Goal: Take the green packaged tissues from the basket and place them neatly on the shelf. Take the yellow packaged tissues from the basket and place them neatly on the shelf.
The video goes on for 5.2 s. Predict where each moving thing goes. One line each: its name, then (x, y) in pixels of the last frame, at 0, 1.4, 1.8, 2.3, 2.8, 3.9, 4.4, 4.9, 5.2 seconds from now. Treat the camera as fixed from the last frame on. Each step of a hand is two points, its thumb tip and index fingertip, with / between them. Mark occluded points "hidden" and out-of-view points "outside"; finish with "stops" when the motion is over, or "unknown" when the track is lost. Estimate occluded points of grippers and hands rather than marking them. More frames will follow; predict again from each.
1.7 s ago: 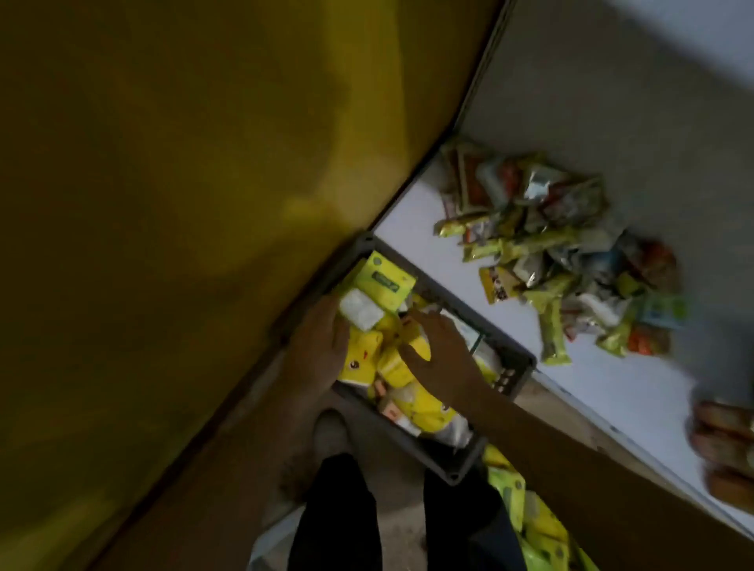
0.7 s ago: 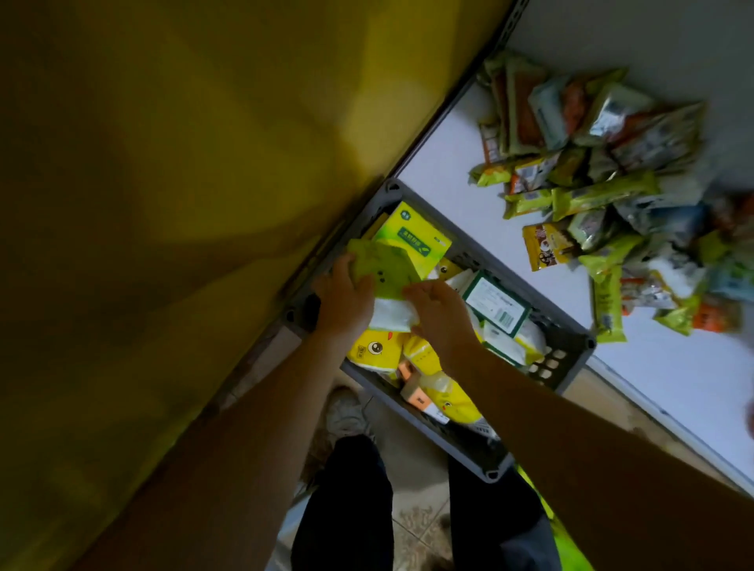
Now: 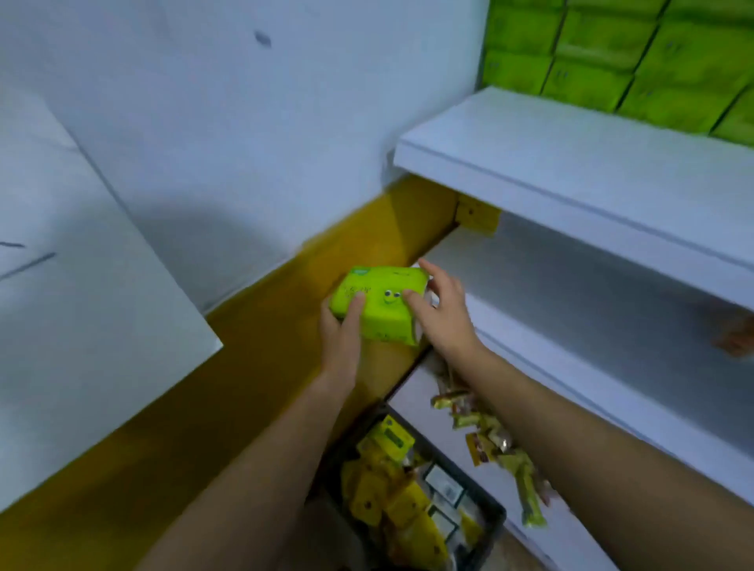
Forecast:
green tissue pack with cartoon face: (381, 301) outside outside stops
yellow tissue pack with winking face: (406, 503) (406, 503) (406, 503) (406, 503) (406, 503) (406, 503) (409, 482) (416, 444) (405, 427)
left hand: (362, 296)/(346, 292) outside outside outside (423, 252)/(419, 224) (398, 486)/(399, 465) (418, 469)/(426, 454) (402, 426)/(400, 426) (394, 404)/(392, 397)
right hand: (402, 292)/(416, 261) outside outside outside (463, 235)/(486, 193) (419, 517)/(433, 495) (394, 485)/(425, 468) (412, 458)/(443, 454) (409, 446)/(444, 426)

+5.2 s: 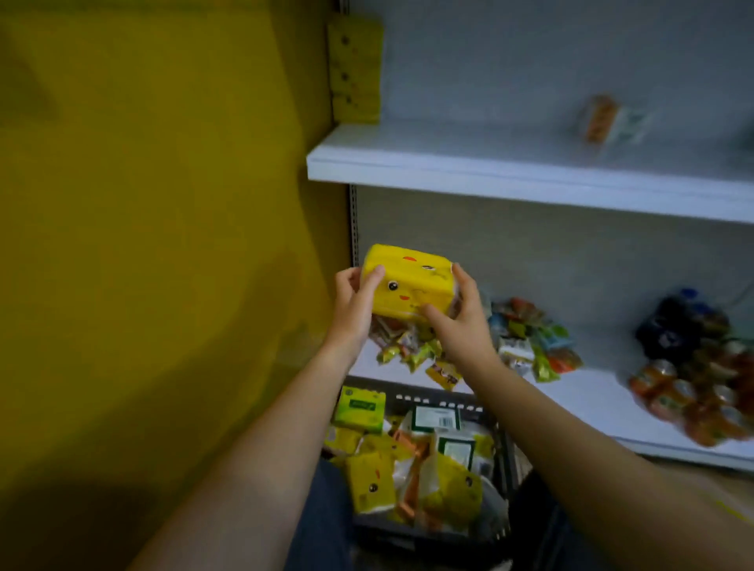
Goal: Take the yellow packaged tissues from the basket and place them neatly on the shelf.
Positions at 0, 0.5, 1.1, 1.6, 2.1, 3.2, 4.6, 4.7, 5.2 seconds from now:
yellow tissue pack with winking face: (408, 284) (441, 121) (420, 103) (412, 97) stops
yellow tissue pack with winking face: (450, 489) hidden hidden hidden hidden (447, 461) (420, 118) (432, 79) (435, 42)
left hand: (381, 267)/(371, 269) (408, 117)/(412, 129) (398, 96)/(393, 96) (401, 113)/(397, 103) (407, 112)/(404, 94) (430, 459)/(424, 437) (369, 124)/(358, 95) (382, 83)/(364, 58) (414, 62)/(407, 47)
right hand: (422, 308)/(448, 264) (470, 143)/(491, 92) (436, 107)/(445, 88) (427, 119)/(429, 102) (414, 127)/(420, 107) (448, 474)/(456, 459) (420, 175)/(434, 118) (433, 129)/(449, 79) (448, 73)/(455, 45)

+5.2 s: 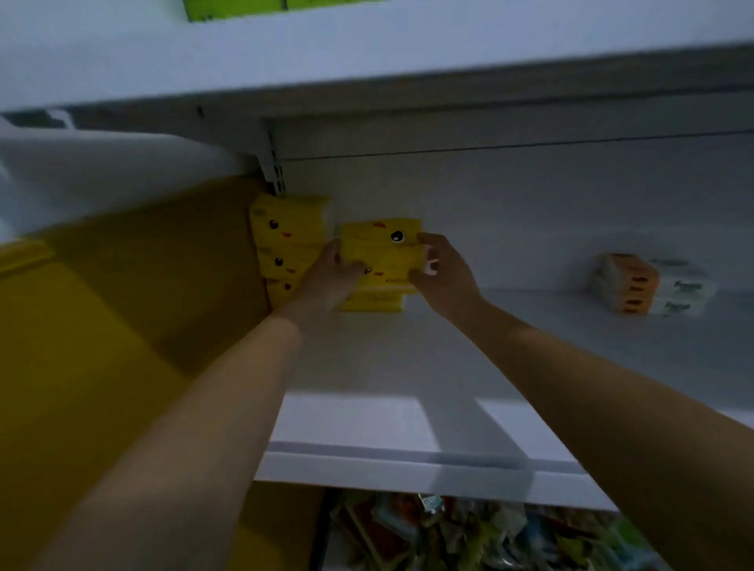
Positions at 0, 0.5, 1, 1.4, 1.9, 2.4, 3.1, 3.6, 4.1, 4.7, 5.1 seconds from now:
yellow tissue pack with winking face: (383, 254) (368, 254) stops
yellow tissue pack with winking face: outside outside outside outside outside outside outside outside (380, 303) (363, 218) (364, 221)
left hand: (362, 262)/(354, 240) (363, 285)/(349, 258) (317, 502)/(305, 440) outside outside outside outside outside (367, 312)/(341, 253) (350, 250)/(337, 215) (359, 266)/(337, 229)
right hand: (410, 273)/(416, 236) (391, 280)/(411, 252) (365, 535)/(359, 434) outside outside outside outside outside (394, 334)/(411, 271) (396, 244)/(404, 215) (381, 266)/(389, 233)

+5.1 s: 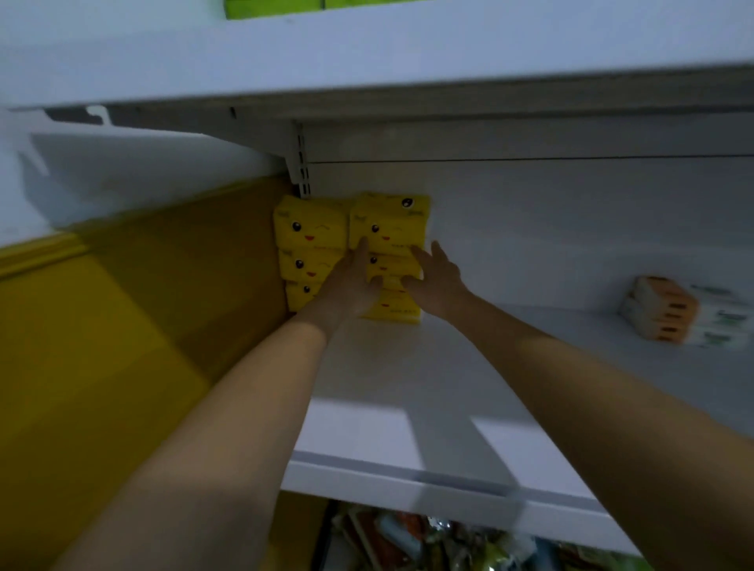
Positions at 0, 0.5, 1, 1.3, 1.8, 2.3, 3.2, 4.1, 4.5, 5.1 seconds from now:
yellow tissue pack with winking face: outside outside outside outside outside outside hidden (474, 317) (467, 297) (479, 317)
left hand: (380, 273)/(359, 233) outside/(300, 491) outside outside outside outside unknown
right hand: (403, 275)/(413, 241) outside/(370, 521) outside outside outside outside unknown

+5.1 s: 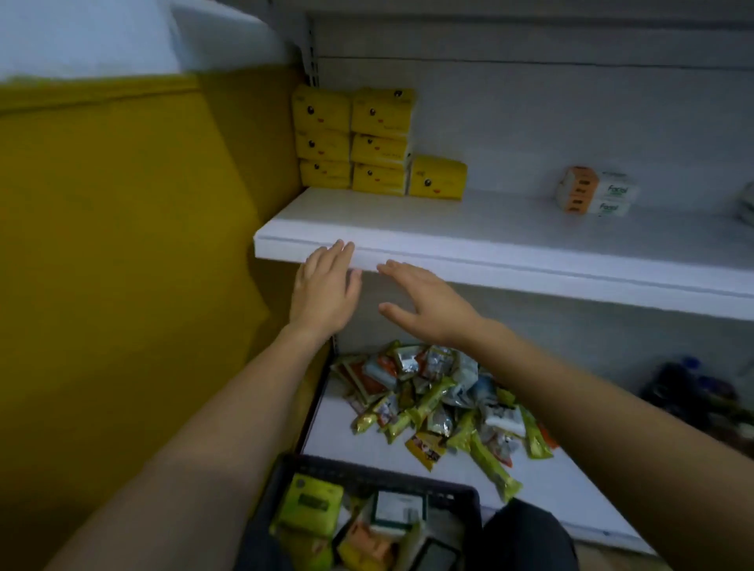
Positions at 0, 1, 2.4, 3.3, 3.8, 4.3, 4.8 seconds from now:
yellow tissue pack with winking face: hidden outside (367, 387) (456, 163) (437, 154) stops
left hand: (355, 266)/(346, 238) outside (345, 386)/(306, 342) (447, 157)/(439, 150) (429, 171)/(422, 158) (389, 244)/(379, 221) (344, 443)/(335, 410)
right hand: (377, 302)/(376, 258) outside (360, 460)/(400, 367) (475, 177)/(488, 149) (450, 168)/(462, 144) (412, 256)/(415, 224) (351, 474)/(357, 429)

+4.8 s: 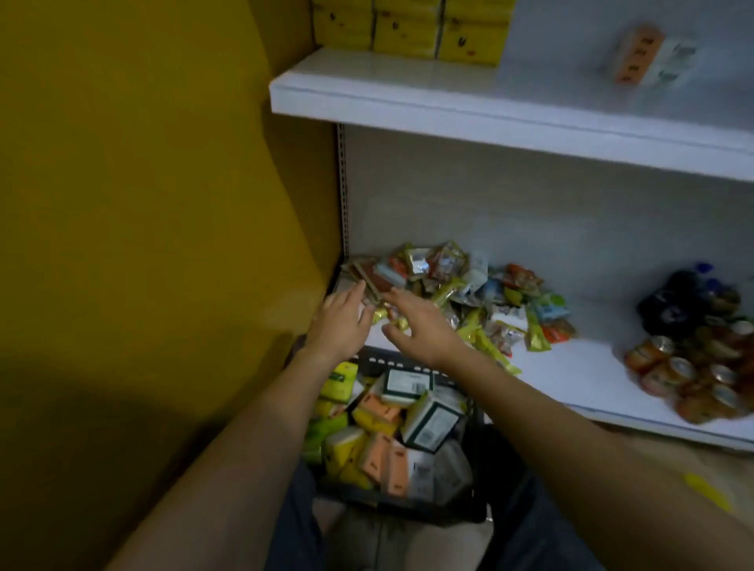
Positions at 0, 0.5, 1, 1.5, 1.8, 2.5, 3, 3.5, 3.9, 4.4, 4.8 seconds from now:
yellow tissue pack with winking face: (344, 447) (344, 447) (344, 447) (346, 454) (346, 456) (339, 417) (380, 329) (447, 156) (512, 12) outside outside
left hand: (369, 303)/(359, 277) (356, 418)/(346, 401) (363, 445)/(348, 448) (352, 456)/(345, 439) (350, 461)/(350, 444) (347, 416)/(328, 405) (347, 335)/(348, 327) (425, 114)/(411, 140) outside outside outside
right hand: (378, 323)/(382, 290) (388, 444)/(389, 423) (372, 445)/(372, 424) (376, 450)/(374, 429) (376, 450)/(374, 430) (377, 442)/(386, 416) (388, 366)/(422, 324) (481, 176)/(507, 105) (549, 19)/outside outside outside

